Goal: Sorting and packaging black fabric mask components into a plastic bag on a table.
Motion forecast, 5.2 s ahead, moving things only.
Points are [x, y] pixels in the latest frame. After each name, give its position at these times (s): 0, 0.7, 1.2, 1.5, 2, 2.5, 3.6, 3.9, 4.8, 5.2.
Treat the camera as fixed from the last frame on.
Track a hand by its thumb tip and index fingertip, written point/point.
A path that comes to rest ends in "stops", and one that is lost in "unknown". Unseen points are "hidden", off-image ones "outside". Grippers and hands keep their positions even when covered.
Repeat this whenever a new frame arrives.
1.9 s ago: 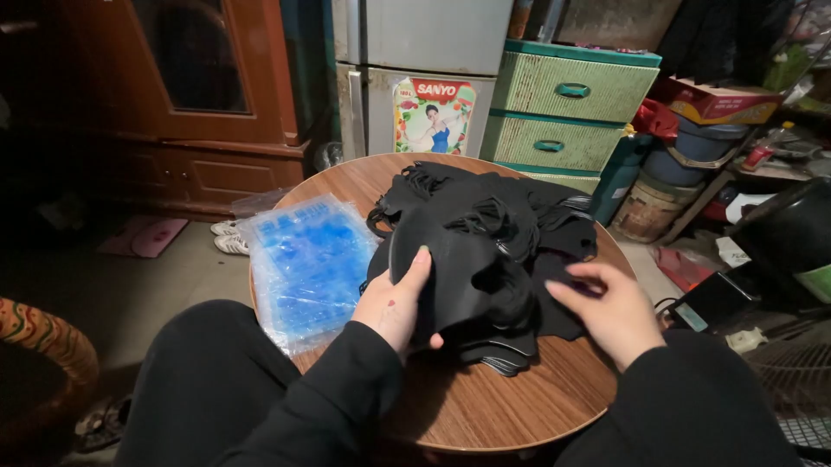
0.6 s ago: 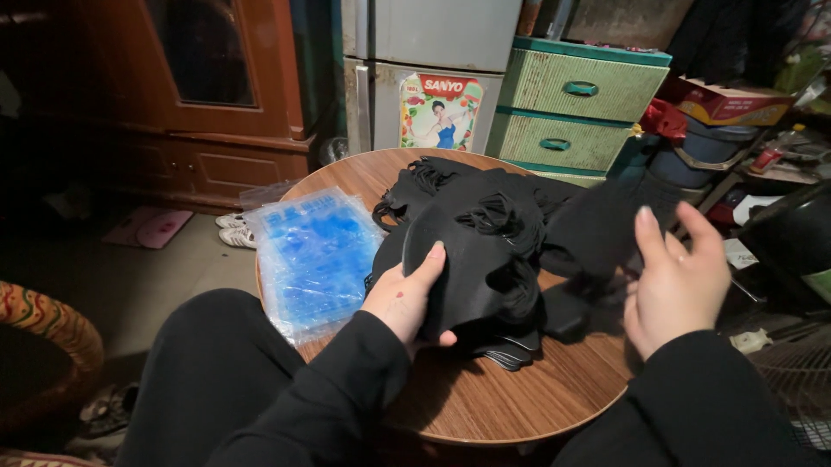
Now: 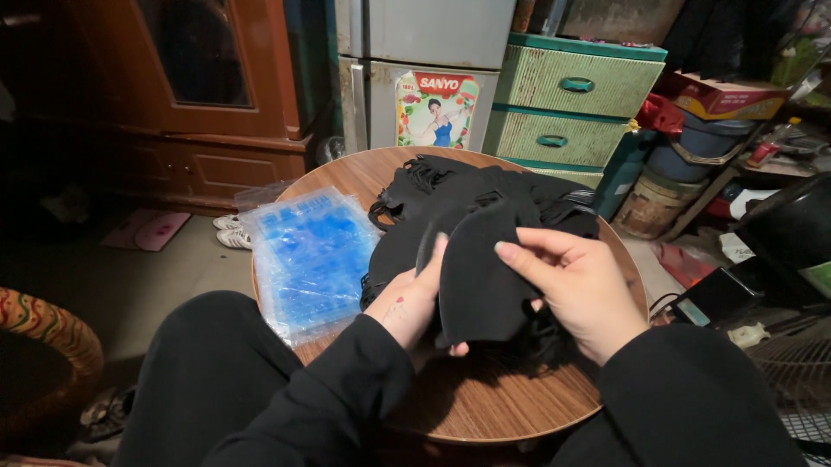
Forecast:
stack of black fabric masks: [465, 285] [469, 291] [478, 290] [480, 291] [475, 278] [482, 274] [458, 251] [466, 255] [465, 255] [451, 250]
black fabric mask: [556, 348] [556, 348] [556, 348] [556, 348] [556, 348] [556, 348] [556, 348] [556, 348] [568, 345] [594, 288]
left hand: [464, 232]/[476, 275] [448, 218]/[467, 273] [503, 273]/[493, 297] [500, 272]/[496, 299] [488, 284]/[486, 285] [490, 273]/[478, 293] [423, 211]/[449, 236] [439, 220]/[461, 242] [448, 220]/[452, 260] [426, 225]/[440, 249]
right hand: [497, 248]/[501, 233] [497, 251]/[502, 227] [495, 253]/[497, 231] [490, 251]/[485, 223] [471, 247]/[452, 228] [488, 234]/[478, 229] [567, 234]/[549, 237] [552, 319]/[590, 287] [562, 312]/[574, 313] [592, 236]/[582, 242]

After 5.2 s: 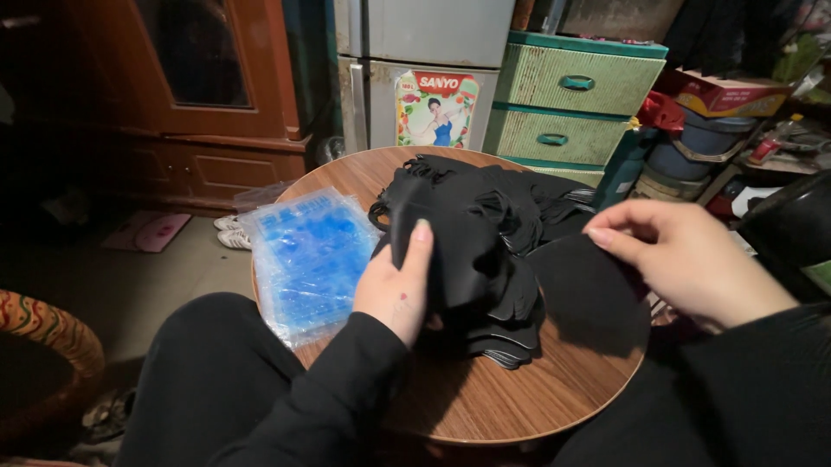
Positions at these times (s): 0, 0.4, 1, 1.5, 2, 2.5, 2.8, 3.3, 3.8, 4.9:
stack of black fabric masks: [449, 249] [484, 263] [461, 264] [471, 276] [479, 282] [486, 279] [502, 275] [484, 269] [459, 264] [457, 262]
black fabric mask: [587, 288] [549, 290] [492, 242] [486, 277] [489, 283] [494, 285] [516, 280] [504, 267] [464, 259] [466, 260]
left hand: [424, 224]/[439, 248] [488, 258]/[476, 297] [457, 236]/[459, 268] [425, 220]/[488, 266] [448, 219]/[502, 261] [489, 263]/[495, 254] [515, 272]/[498, 319] [466, 238]/[486, 296] [424, 234]/[453, 251] [434, 232]/[466, 256]
right hand: [592, 234]/[581, 240] [534, 237]/[526, 245] [512, 230]/[520, 229] [497, 239]/[499, 224] [496, 243]/[494, 228] [498, 243]/[494, 228] [507, 220]/[496, 208] [523, 272]/[513, 255] [522, 259]/[515, 217] [490, 278]/[495, 284]

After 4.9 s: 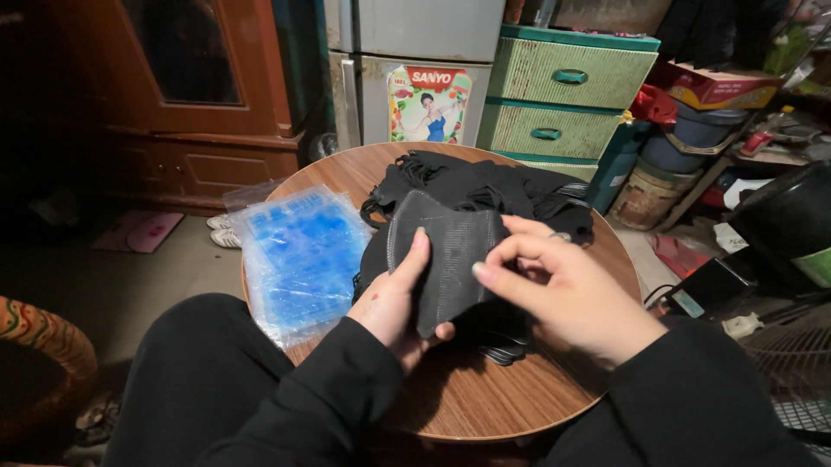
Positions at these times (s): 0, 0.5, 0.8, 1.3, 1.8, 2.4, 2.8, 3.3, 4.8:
stack of black fabric masks: [449, 259] [453, 256] [452, 256] [454, 258] [470, 250] [512, 288] [525, 268] [521, 269] [541, 256]
clear plastic bag: [304, 259] [304, 259] [304, 259] [304, 259] [304, 259] [304, 259] [304, 259] [307, 255] [508, 219]
left hand: [426, 229]/[459, 253] [428, 226]/[462, 255] [427, 225]/[457, 255] [427, 226]/[457, 256] [455, 230]/[475, 296] [486, 254]/[479, 313] [309, 249]/[304, 234] [303, 268]/[296, 259] [439, 231]/[454, 266]
right hand: [483, 275]/[488, 281] [499, 253]/[503, 267] [504, 264]/[494, 256] [499, 276]/[521, 278] [544, 259]/[558, 255] [521, 250]/[499, 253] [553, 230]/[532, 238] [546, 231]/[526, 241] [574, 215]/[540, 214]

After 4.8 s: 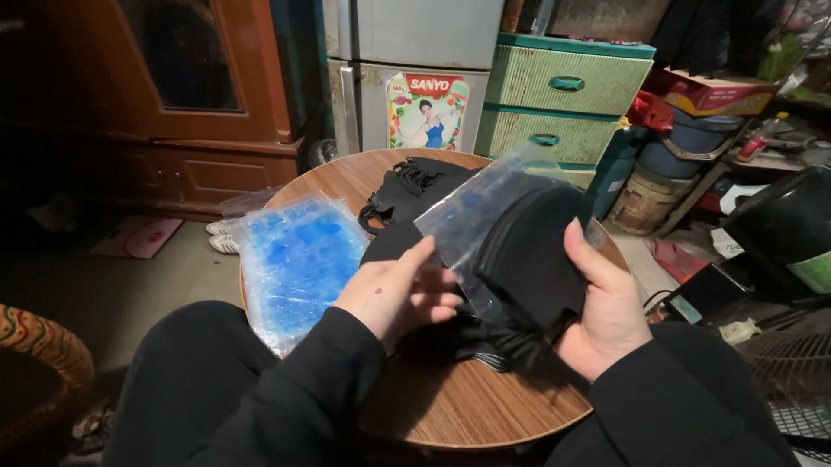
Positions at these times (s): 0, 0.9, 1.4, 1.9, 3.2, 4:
stack of black fabric masks: [535, 262] [531, 260] [469, 302] [506, 299] [543, 334] [544, 335]
clear plastic bag: [500, 227] [455, 238] [332, 209] [448, 217] [456, 304] [439, 272]
left hand: [434, 238]/[449, 272] [391, 189]/[396, 203] [402, 186]/[422, 196] [444, 170]/[474, 214] [404, 256]/[407, 249] [369, 244]/[367, 241]
right hand: [567, 221]/[534, 220] [559, 208]/[526, 219] [483, 290]/[494, 288] [497, 270]/[518, 285] [540, 291]/[524, 287] [542, 287]/[535, 299]

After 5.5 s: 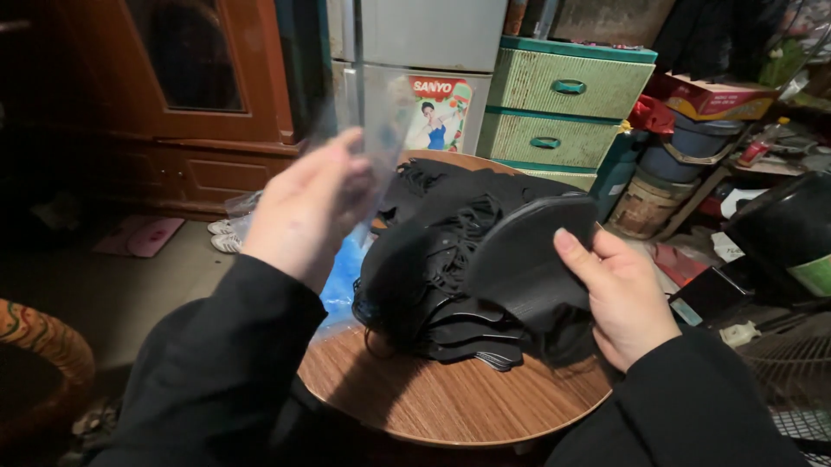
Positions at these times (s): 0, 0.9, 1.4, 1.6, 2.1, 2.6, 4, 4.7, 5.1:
stack of black fabric masks: [535, 270] [491, 312] [504, 321] [512, 315] [512, 316] [501, 303] [483, 293] [451, 250] [486, 254]
clear plastic bag: [366, 149] [468, 232] [458, 218] [456, 225] [460, 232] [458, 231] [499, 293] [458, 246] [483, 254]
left hand: [358, 161]/[364, 131] [456, 252]/[475, 236] [471, 259]/[487, 225] [478, 276]/[494, 261] [470, 271]/[482, 254] [483, 270]/[504, 249] [439, 232]/[419, 281] [389, 228]/[412, 232] [422, 241]/[454, 236]
right hand: [562, 236]/[546, 222] [486, 291]/[489, 275] [497, 263]/[482, 271] [513, 255]/[494, 268] [504, 265]/[478, 273] [510, 252]/[494, 256] [524, 278]/[510, 259] [558, 265]/[550, 283] [545, 237]/[525, 231]

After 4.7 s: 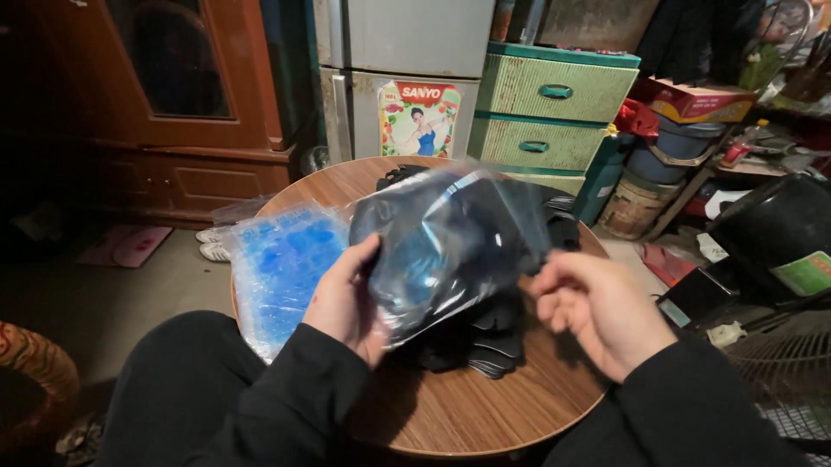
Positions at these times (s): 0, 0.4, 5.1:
stack of black fabric masks: [441, 257] [476, 260] hidden
clear plastic bag: [448, 253] [473, 260] hidden
left hand: [379, 236]/[402, 240] [412, 249]/[444, 243] [294, 269]/[333, 265]
right hand: [548, 270]/[540, 288] [534, 242]/[514, 236] [759, 405]/[764, 419]

